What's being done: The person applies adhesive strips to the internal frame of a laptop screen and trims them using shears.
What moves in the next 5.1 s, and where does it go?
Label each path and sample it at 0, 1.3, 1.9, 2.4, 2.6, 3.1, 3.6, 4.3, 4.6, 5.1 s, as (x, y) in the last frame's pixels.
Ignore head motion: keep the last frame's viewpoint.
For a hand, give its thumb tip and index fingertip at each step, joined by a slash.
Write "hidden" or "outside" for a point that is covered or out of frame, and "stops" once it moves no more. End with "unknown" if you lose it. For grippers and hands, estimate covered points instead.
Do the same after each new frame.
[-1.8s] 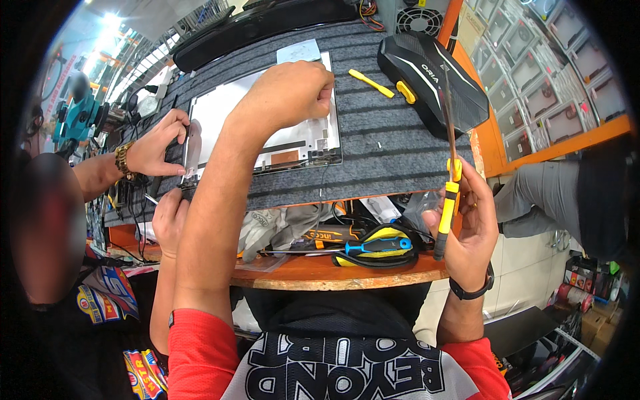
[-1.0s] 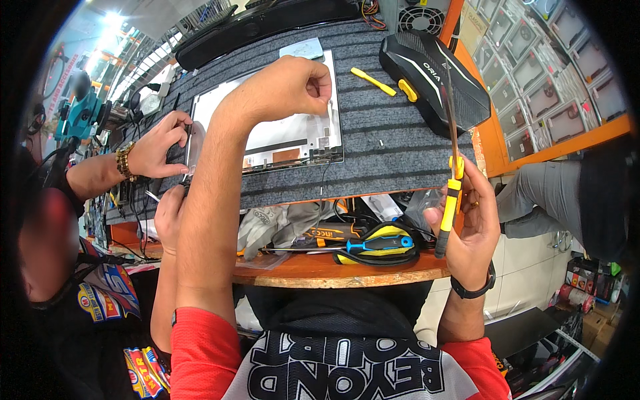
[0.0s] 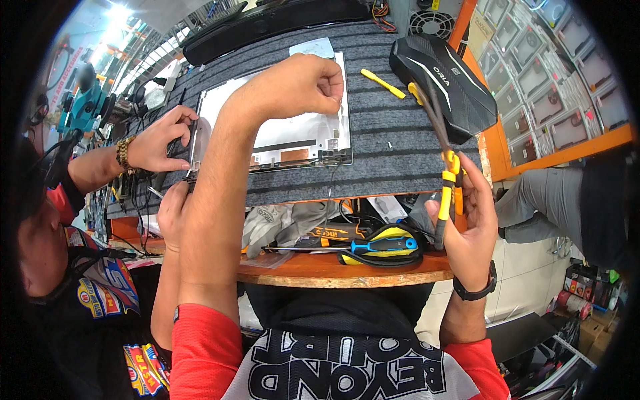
yellow and black shears: (449, 163) (413, 158) stops
thin white adhesive strip: (340, 115) (329, 94) (340, 97) (340, 105) stops
left hand: (331, 105)/(329, 97) (333, 105)/(334, 98) (335, 101)/(336, 95) (330, 124)/(332, 104) stops
right hand: (427, 206)/(457, 156) (367, 99)/(366, 91) (348, 102)/(351, 94) (347, 99)/(349, 92) (346, 101)/(349, 95) (343, 98)/(348, 94) stops

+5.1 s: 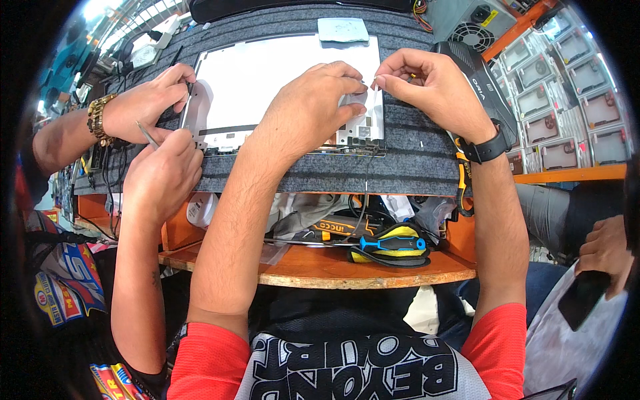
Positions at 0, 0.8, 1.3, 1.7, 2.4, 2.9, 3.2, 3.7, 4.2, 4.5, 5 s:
thin white adhesive strip: (372, 91) (371, 90) (373, 84) (378, 86) (379, 88) (379, 89) (378, 91) (379, 100) (375, 101) (373, 102) (362, 109)
left hand: (358, 109)/(359, 86) (359, 109)/(358, 87) (362, 104)/(360, 90) (377, 98)/(368, 98) (372, 111)/(365, 107) (373, 109)/(365, 107) (371, 109)/(365, 108) (381, 107)/(372, 109) (375, 104)/(369, 106) (371, 103)/(367, 105) (354, 105)/(353, 102)
right hand: (379, 82)/(380, 79) (380, 83)/(380, 80) (379, 81)/(379, 78) (381, 80)/(382, 78) (382, 73)/(384, 73) (383, 75)/(383, 73) (389, 72)/(385, 69) (473, 137)/(468, 119) (402, 96)/(396, 86) (390, 109)/(388, 95) (377, 106)/(363, 111)

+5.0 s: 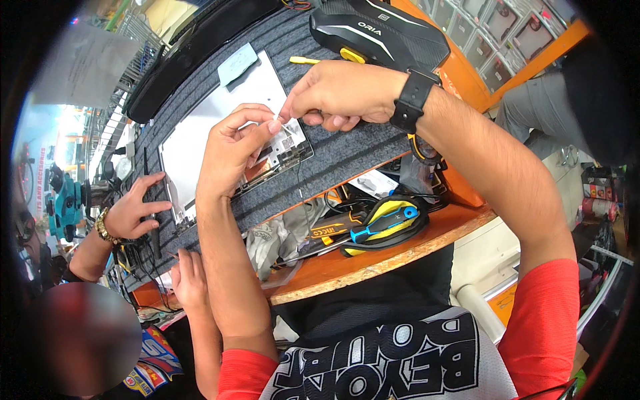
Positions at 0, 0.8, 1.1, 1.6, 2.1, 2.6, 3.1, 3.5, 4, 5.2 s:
thin white adhesive strip: (283, 124) (283, 114) (284, 110) (284, 109) (286, 111) stops
left hand: (275, 125)/(275, 122) (280, 128)/(279, 123) (285, 124)/(284, 118) stops
right hand: (289, 115)/(286, 124) (282, 105)/(289, 112) (282, 98)/(288, 97) (282, 97)/(285, 89) (285, 100)/(286, 89) (286, 99)/(287, 93) (288, 99)/(292, 92) (289, 98)/(294, 91) (287, 103)/(289, 99) (285, 108)/(287, 99)

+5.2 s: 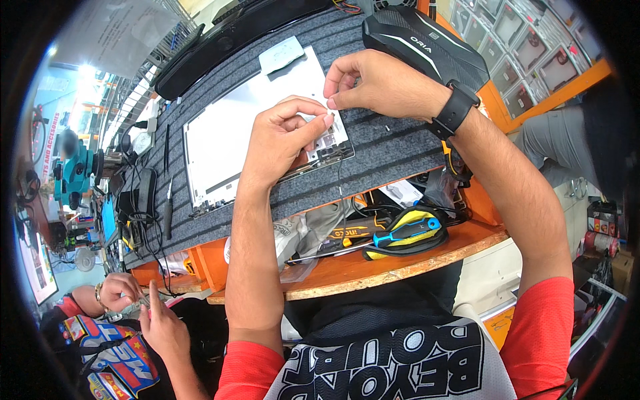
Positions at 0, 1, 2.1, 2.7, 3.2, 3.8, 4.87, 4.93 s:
yellow and black shears: (448, 150) (448, 150) (448, 117) (439, 111) (433, 101) stops
left hand: (330, 120)/(327, 117) (327, 112)/(327, 113) (332, 110)/(335, 109) stops
right hand: (329, 106)/(330, 97) (397, 98)/(393, 86) (486, 151)/(469, 112) (473, 148)/(451, 102) (465, 139)/(446, 94) (460, 141)/(444, 96) stops

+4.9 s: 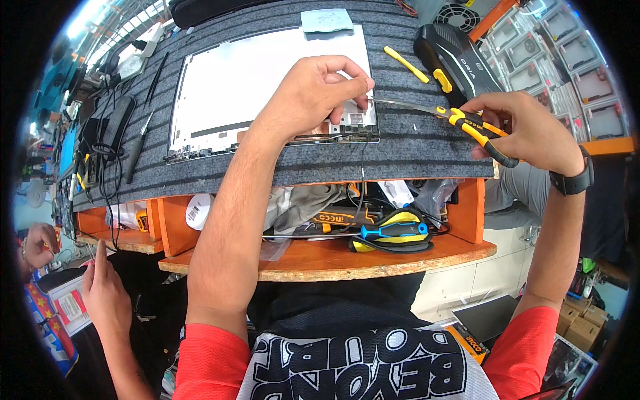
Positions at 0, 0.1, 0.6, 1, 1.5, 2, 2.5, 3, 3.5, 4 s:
yellow and black shears: (455, 116) (455, 116) (455, 112) (454, 112) (455, 111) (461, 109) (457, 141) (454, 168) stops
left hand: (367, 86)/(367, 90) (367, 86)/(367, 89) (369, 84)/(367, 86) (369, 84)/(368, 87) (372, 105)/(368, 91) (370, 104)/(369, 87) (370, 104)/(368, 82) (365, 102)/(368, 80) (367, 92)/(364, 72) (365, 89)/(360, 68)
right hand: (474, 159)/(466, 114) (474, 158)/(466, 113) (475, 153)/(468, 110) (474, 151)/(467, 110) (474, 150)/(467, 108) (486, 150)/(478, 109) (483, 180)/(471, 137) (388, 98)/(390, 92) (376, 98)/(381, 94) (372, 94)/(375, 94)

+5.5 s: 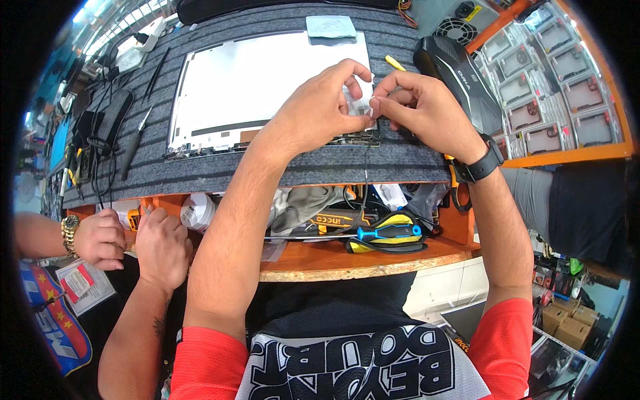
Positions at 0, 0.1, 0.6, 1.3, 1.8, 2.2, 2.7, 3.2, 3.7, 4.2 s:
thin white adhesive strip: (372, 106) (372, 107) (371, 102) (366, 96) stops
left hand: (367, 124)/(368, 81) (367, 124)/(367, 80) (366, 126)/(365, 76) (366, 124)/(362, 68) stops
right hand: (374, 106)/(378, 103) (374, 106)/(378, 104) (374, 99)/(378, 93) (368, 86)/(374, 84) (367, 80)/(373, 76) stops

